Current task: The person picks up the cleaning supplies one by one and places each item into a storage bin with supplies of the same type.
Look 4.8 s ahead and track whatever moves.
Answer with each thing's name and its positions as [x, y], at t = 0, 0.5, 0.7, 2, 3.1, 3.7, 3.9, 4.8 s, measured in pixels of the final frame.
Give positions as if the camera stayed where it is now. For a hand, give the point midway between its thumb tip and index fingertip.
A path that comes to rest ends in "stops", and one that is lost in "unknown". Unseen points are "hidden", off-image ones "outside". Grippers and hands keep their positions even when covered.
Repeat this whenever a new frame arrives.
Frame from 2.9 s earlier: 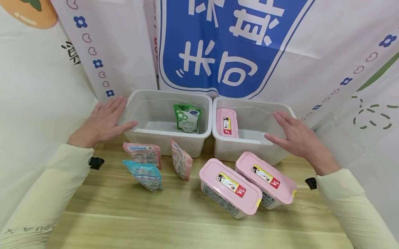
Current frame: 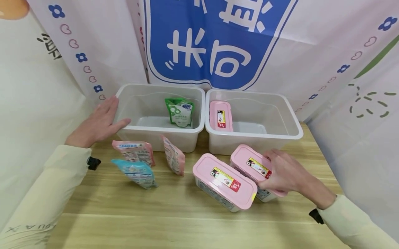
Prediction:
white tub with pink lid: [259, 172] [260, 173] [262, 174] [277, 165] [278, 139] [273, 121] [270, 118] [263, 100]
right hand: [255, 171] [257, 171] [258, 172] [272, 163] [273, 134] [270, 113] [266, 109] [256, 91]

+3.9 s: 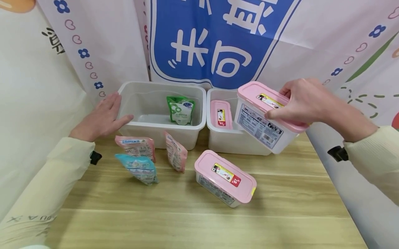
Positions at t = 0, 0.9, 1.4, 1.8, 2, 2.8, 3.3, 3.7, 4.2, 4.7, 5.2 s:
white tub with pink lid: [271, 116] [264, 99] [261, 96] [258, 100] [258, 101] [251, 106] [249, 109] [248, 111] [246, 112] [244, 113] [243, 114]
right hand: [266, 108] [257, 91] [253, 87] [250, 90] [249, 92] [244, 101] [243, 108] [241, 110] [238, 115] stops

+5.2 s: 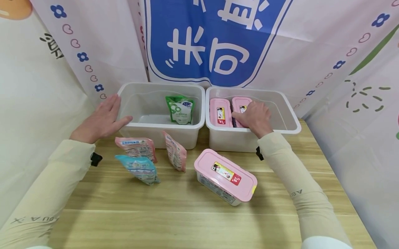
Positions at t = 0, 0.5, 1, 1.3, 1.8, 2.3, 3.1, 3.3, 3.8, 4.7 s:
right hand: [235, 115] [235, 116] [235, 116] [235, 116] [236, 117] [236, 119] [241, 118] [242, 119] [240, 127] [221, 148]

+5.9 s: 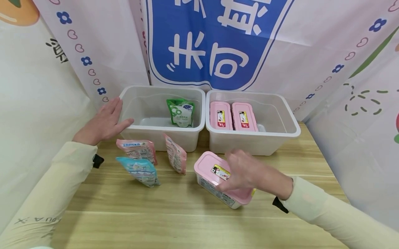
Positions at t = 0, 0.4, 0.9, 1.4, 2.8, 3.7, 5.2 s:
white tub with pink lid: [224, 180] [224, 180] [223, 180] [227, 180] [247, 158] [262, 129] [278, 100]
right hand: [218, 176] [216, 178] [217, 178] [219, 180] [238, 153] [250, 121] [267, 89]

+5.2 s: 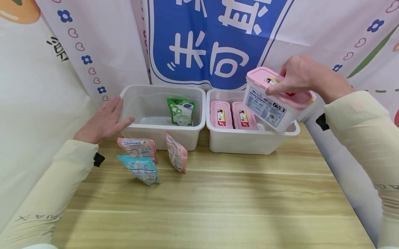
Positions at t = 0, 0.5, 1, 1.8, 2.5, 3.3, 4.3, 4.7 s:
white tub with pink lid: [277, 99] [279, 94] [280, 95] [276, 104] [273, 109] [270, 113] [266, 115] [265, 116]
right hand: [267, 88] [270, 85] [271, 85] [263, 97] [263, 105] [260, 111] [257, 116] [256, 119]

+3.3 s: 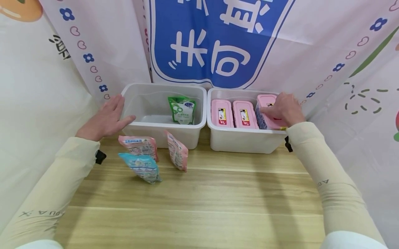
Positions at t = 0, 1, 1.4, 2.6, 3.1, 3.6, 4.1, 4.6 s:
right hand: [261, 110] [258, 116] [257, 118] [258, 121] [262, 121] [269, 114] [272, 112] [275, 117]

